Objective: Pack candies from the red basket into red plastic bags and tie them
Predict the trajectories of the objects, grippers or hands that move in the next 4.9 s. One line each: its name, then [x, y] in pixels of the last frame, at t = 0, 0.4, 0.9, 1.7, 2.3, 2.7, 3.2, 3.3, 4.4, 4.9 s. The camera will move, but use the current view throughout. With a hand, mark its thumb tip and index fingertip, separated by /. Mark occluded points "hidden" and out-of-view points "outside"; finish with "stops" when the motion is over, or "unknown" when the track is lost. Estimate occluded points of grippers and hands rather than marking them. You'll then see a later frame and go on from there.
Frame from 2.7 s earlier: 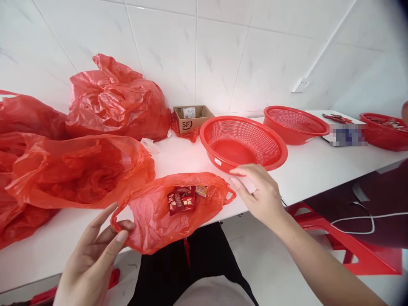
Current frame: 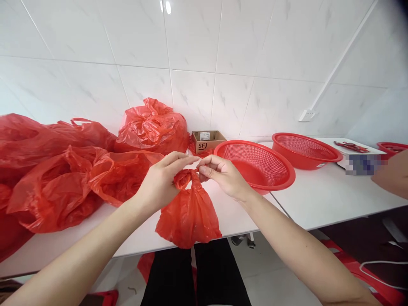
small red plastic bag: [189, 212] [207, 182] [204, 215] [204, 202] [201, 207] [200, 209] [197, 213] [192, 216] [193, 216] [194, 213]
left hand: [187, 173]/[199, 161] [196, 195]/[195, 207] [196, 181]/[202, 178] [190, 198]/[195, 188] [199, 200]/[202, 192] [200, 202]/[203, 195] [159, 193]/[165, 194] [151, 196]/[152, 199] [191, 192]/[195, 190] [198, 207]/[198, 201]
right hand: [200, 167]/[197, 168] [216, 153]/[219, 156] [213, 172]/[215, 166] [218, 180]/[213, 176] [207, 202]/[208, 188] [205, 202]/[205, 191] [229, 182]/[229, 181] [231, 182]/[234, 182] [215, 186]/[215, 184] [209, 203]/[204, 188]

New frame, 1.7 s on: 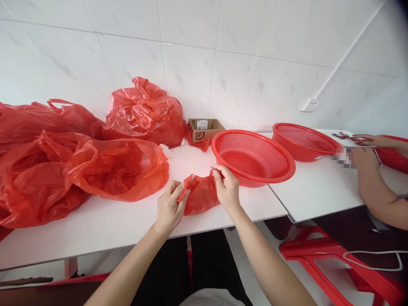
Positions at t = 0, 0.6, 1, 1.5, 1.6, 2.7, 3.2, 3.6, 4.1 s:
small red plastic bag: [200, 195] [197, 198] [196, 200] [192, 207] [187, 210] [188, 212] [189, 207] [183, 228] [187, 216]
left hand: [186, 190]/[191, 179] [195, 192]/[198, 183] [196, 194]/[199, 186] [150, 185]/[156, 187] [141, 189]/[142, 192] [186, 185]/[191, 182] [194, 201]/[193, 195] [187, 200]/[190, 192] [185, 195]/[187, 194]
right hand: [216, 171]/[211, 167] [204, 193]/[205, 179] [202, 194]/[202, 182] [228, 174]/[228, 173] [230, 174]/[232, 174] [213, 179]/[213, 177] [205, 196]/[200, 181] [191, 208]/[194, 199] [197, 200]/[194, 205]

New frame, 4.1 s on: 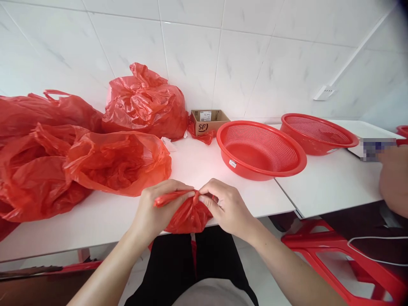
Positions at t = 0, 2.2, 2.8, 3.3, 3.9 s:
red plastic basket: [317, 134] [317, 134] [317, 134] [317, 134] [328, 129]
right hand: [200, 198]/[196, 203] [207, 201]/[208, 197] [215, 200]/[212, 200] [319, 138]/[328, 128] [308, 150]/[307, 147]

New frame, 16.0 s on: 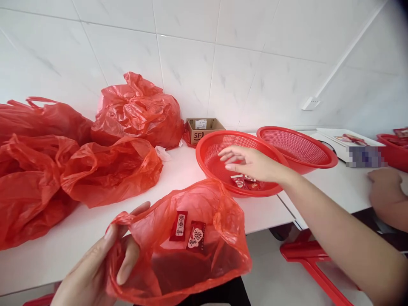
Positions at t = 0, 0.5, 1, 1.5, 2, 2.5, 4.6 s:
small red plastic bag: hidden hidden [185, 235] [175, 239] [177, 242] [182, 237] [134, 220]
pair of red and white candy packets: [244, 180] [239, 178] [223, 165] [198, 212] [190, 221] [193, 219] hidden
red and gold candy packet: [254, 185] [254, 185] [254, 185] [254, 185] [249, 182] [246, 181] hidden
right hand: [227, 171]/[218, 160] [240, 186]/[237, 178] [226, 158]/[226, 162] [198, 196]/[191, 201] [204, 182]/[190, 179] [250, 190]/[245, 184] [230, 118]/[225, 116]

